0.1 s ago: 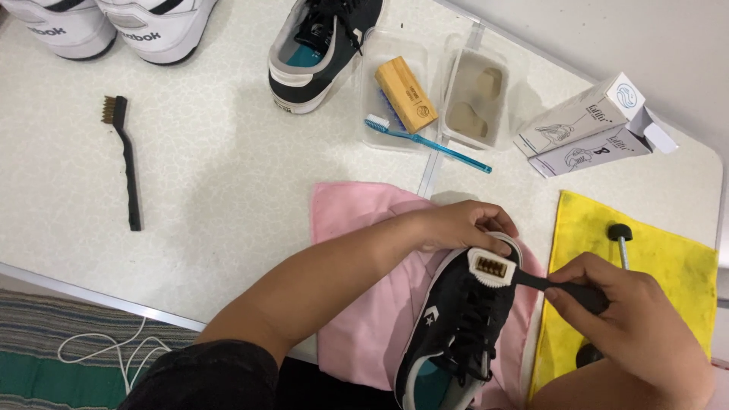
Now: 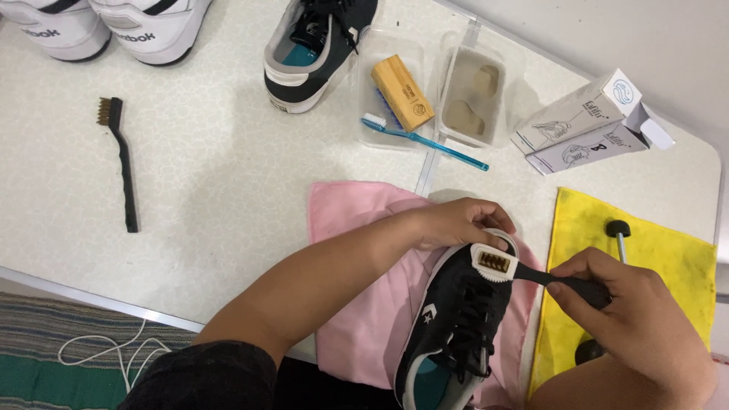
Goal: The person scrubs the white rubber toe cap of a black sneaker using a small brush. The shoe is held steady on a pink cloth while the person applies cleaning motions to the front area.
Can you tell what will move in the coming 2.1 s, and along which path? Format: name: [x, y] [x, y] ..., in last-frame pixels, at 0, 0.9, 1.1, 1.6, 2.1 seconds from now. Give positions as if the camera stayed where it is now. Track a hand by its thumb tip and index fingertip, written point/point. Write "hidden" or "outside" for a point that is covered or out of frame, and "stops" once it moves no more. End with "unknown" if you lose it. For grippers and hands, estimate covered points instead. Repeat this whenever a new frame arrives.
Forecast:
black-handled brush with white head: [535, 277] [534, 280] [538, 266] [539, 273] [574, 268]
left hand: [504, 249]/[513, 234] [506, 219]/[507, 228] [505, 219]/[509, 226] [510, 218]/[509, 229] [510, 244]/[513, 237]
right hand: [557, 291]/[557, 287] [554, 296]/[556, 296] [556, 283]/[558, 281] [559, 289]/[558, 284] [602, 286]/[606, 274]

